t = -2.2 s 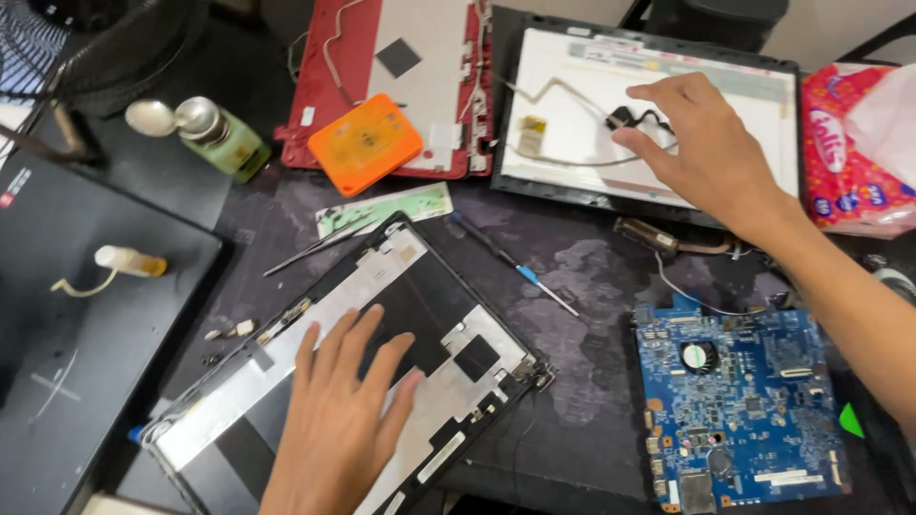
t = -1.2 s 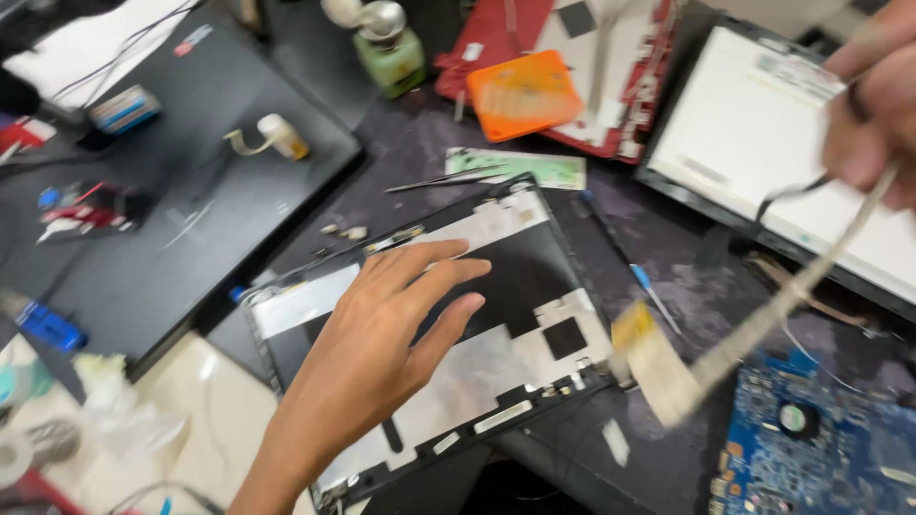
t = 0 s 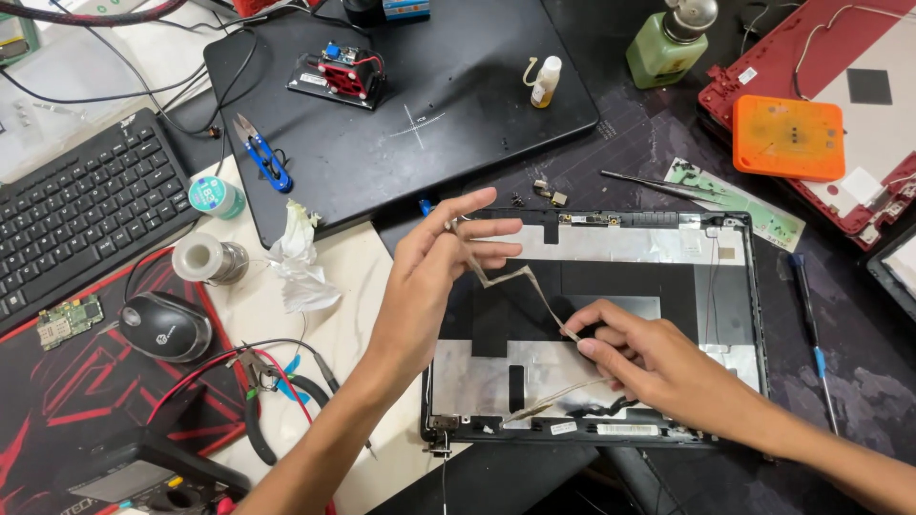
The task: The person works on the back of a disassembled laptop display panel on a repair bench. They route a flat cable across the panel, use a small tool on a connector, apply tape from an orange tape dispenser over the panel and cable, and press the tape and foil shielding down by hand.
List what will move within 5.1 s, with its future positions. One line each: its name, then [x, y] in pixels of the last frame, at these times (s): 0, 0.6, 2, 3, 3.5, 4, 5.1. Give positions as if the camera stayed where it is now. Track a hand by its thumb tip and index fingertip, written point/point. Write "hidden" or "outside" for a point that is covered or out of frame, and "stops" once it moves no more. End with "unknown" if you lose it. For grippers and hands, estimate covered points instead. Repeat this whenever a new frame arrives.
flat display cable with yellow connector: [570, 343] [557, 353] [624, 346] [604, 332] [598, 323] [589, 311] [593, 274]
dark metal tweezers: [658, 186] [658, 186] [658, 186] [664, 188] [670, 163] [601, 198] [653, 152]
left hand: [462, 235]/[495, 194] [534, 301]/[513, 191] [577, 291]/[579, 274] [557, 221]/[565, 211] [561, 231]/[566, 216] [567, 226]/[561, 213] [564, 231]/[560, 220]
right hand: [578, 347]/[567, 335] [556, 322]/[560, 285] [679, 288]/[676, 269] [688, 206]/[683, 181] [662, 193]/[662, 175] [578, 215]/[580, 221] [668, 130]/[648, 132]

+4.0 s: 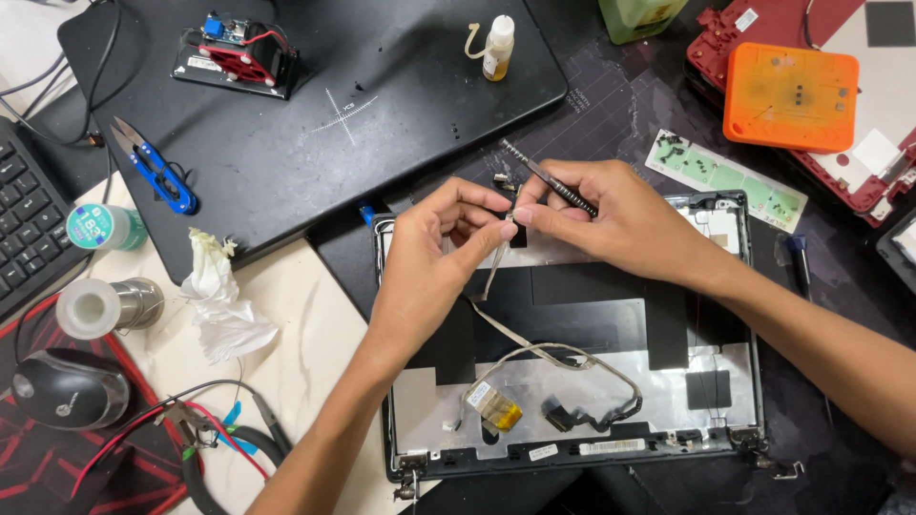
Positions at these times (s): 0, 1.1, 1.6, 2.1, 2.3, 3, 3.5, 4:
black laptop lid with foil lining: [570, 336] [570, 336] [568, 336] [534, 387] [491, 409] [482, 403] stops
flat display cable with yellow connector: [532, 349] [534, 340] [532, 346] [501, 402] [462, 413] [477, 431] stops
dark metal tweezers: [555, 183] [613, 122] [606, 190] [616, 282] [610, 325] [645, 226] [614, 238] [609, 244]
left hand: [512, 230]/[505, 212] [510, 233]/[506, 218] [515, 231]/[512, 215] [533, 276]/[529, 260] [536, 296]/[529, 284] [523, 303]/[523, 296] stops
right hand: [525, 214]/[530, 218] [628, 103]/[604, 106] [585, 227]/[597, 184] [589, 316]/[618, 284] [581, 341]/[604, 314] [626, 243]/[631, 224] [612, 247]/[616, 219] [609, 248]/[613, 230]

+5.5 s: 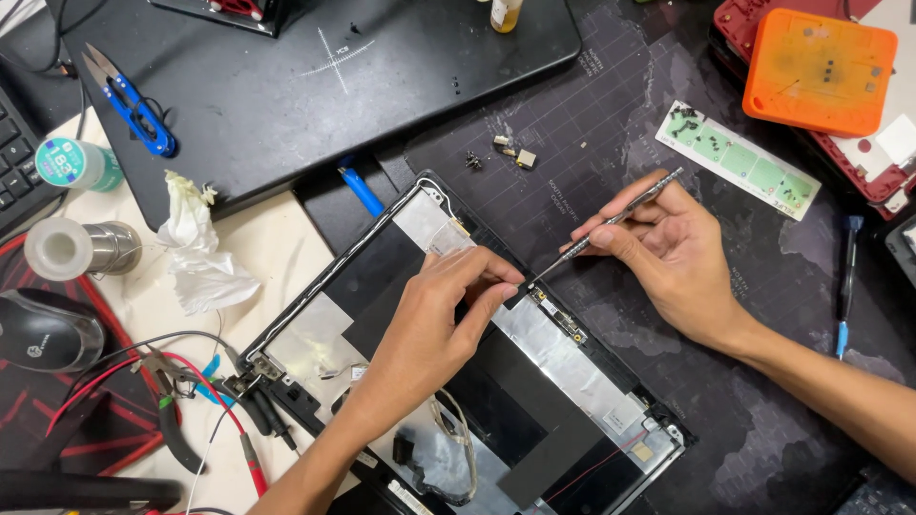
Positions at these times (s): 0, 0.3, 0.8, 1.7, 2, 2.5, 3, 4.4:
dark metal tweezers: [607, 226] [604, 225] [597, 224] [597, 222] [596, 224] [597, 223] [598, 222] [622, 213]
left hand: [510, 291]/[510, 282] [512, 294]/[512, 285] [513, 297]/[513, 288] [515, 299]/[515, 292] [521, 305]/[515, 298] [518, 306]/[516, 298] stops
right hand: [601, 233]/[607, 214] [600, 231]/[603, 211] [593, 229]/[595, 211] [593, 227]/[592, 210] [594, 228]/[594, 213] [594, 227]/[595, 212] [595, 226]/[594, 209] [621, 211]/[614, 201]

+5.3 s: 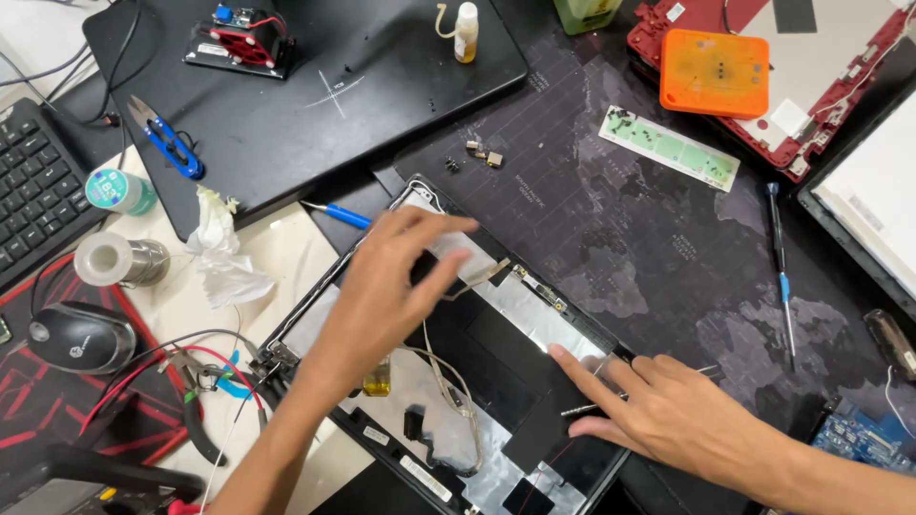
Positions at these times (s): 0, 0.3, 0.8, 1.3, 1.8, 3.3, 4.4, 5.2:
black laptop lid with foil lining: [455, 365] [472, 348] [501, 339] [501, 339] [501, 339] [516, 277] [519, 290] [519, 290]
flat display cable with yellow connector: [437, 365] [437, 365] [437, 365] [437, 365] [437, 365] [437, 365] [508, 318] [478, 375]
dark metal tweezers: [615, 401] [611, 348] [578, 388] [572, 407] [566, 417] [590, 238] [637, 355] [578, 487]
left hand: [464, 255]/[465, 222] [422, 261]/[412, 222] [539, 379]/[572, 375] [556, 402]/[571, 412] [556, 407]/[565, 418] [376, 298]/[361, 267] [444, 284]/[437, 267] [453, 270]/[442, 236]
right hand: [581, 432]/[556, 347] [598, 379]/[581, 289] [532, 461]/[573, 427] [541, 468]/[565, 439] [547, 471]/[551, 444] [578, 243]/[566, 169] [618, 357]/[580, 326] [592, 470]/[540, 424]

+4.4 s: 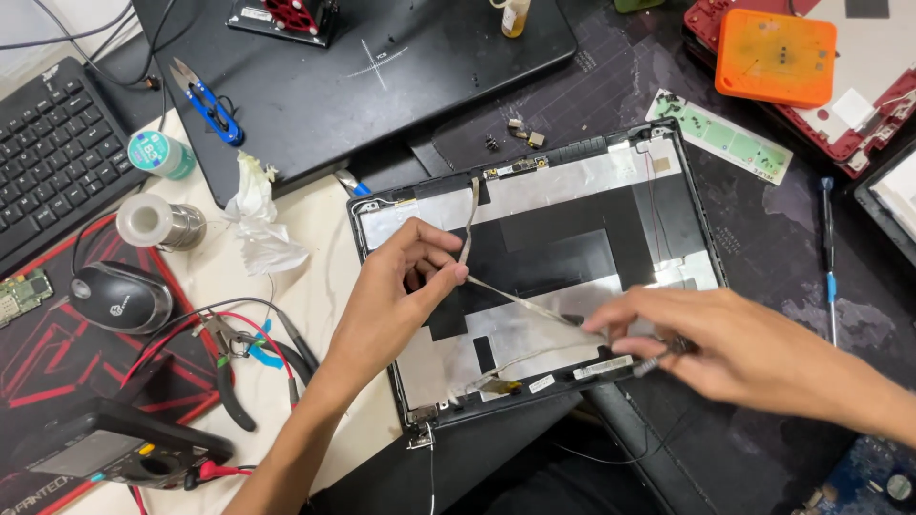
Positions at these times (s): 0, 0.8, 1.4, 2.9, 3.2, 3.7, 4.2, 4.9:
flat display cable with yellow connector: [537, 308] [508, 364] [509, 359] [531, 377] [520, 381] [523, 383] [498, 381] [497, 389]
dark metal tweezers: [658, 355] [590, 487] [595, 482] [664, 246] [600, 228] hidden hidden hidden
left hand: [462, 271]/[455, 254] [472, 256]/[463, 221] [492, 273]/[491, 240] [457, 284]/[487, 245] [469, 288]/[481, 256] [476, 284]/[473, 239] [472, 290]/[468, 234] [471, 295]/[461, 255]
right hand: [638, 356]/[599, 322] [606, 470]/[553, 420] [580, 481]/[555, 438] [695, 291]/[680, 256] [616, 257]/[612, 230] [523, 224]/[501, 180] [503, 224]/[459, 174] [505, 233]/[462, 185]

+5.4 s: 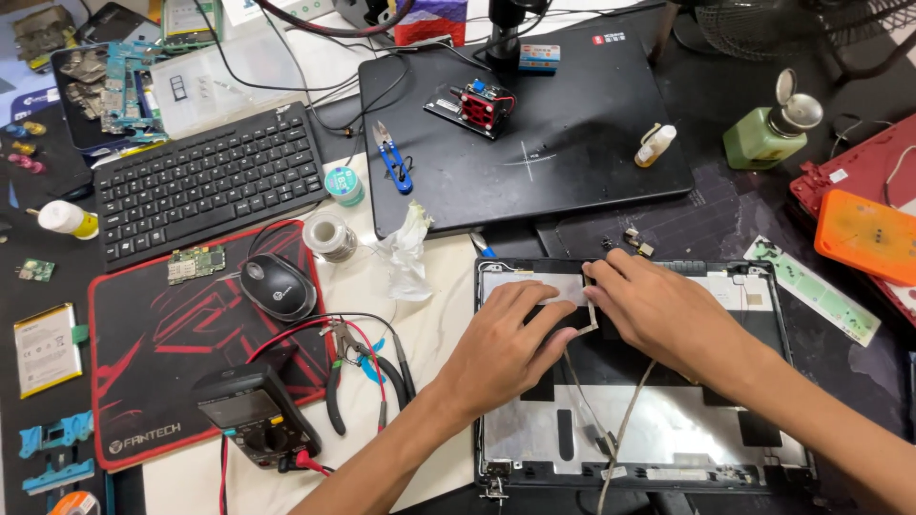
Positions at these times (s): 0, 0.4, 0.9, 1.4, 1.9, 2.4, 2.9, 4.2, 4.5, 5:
flat display cable with yellow connector: [604, 436] [618, 432] [606, 346] [623, 418] [636, 410] [615, 282] stops
left hand: [571, 337]/[569, 308] [558, 325]/[554, 305] [554, 319]/[543, 310] [558, 322]/[552, 311] [578, 324]/[576, 312] [588, 351]/[567, 363] [587, 352]/[556, 361] outside outside outside
right hand: [592, 301]/[590, 271] [586, 299]/[590, 273] [588, 279]/[593, 264] [559, 201]/[546, 182] [512, 67]/[489, 51] [466, 252]/[475, 242] [483, 292]/[486, 280] outside outside outside

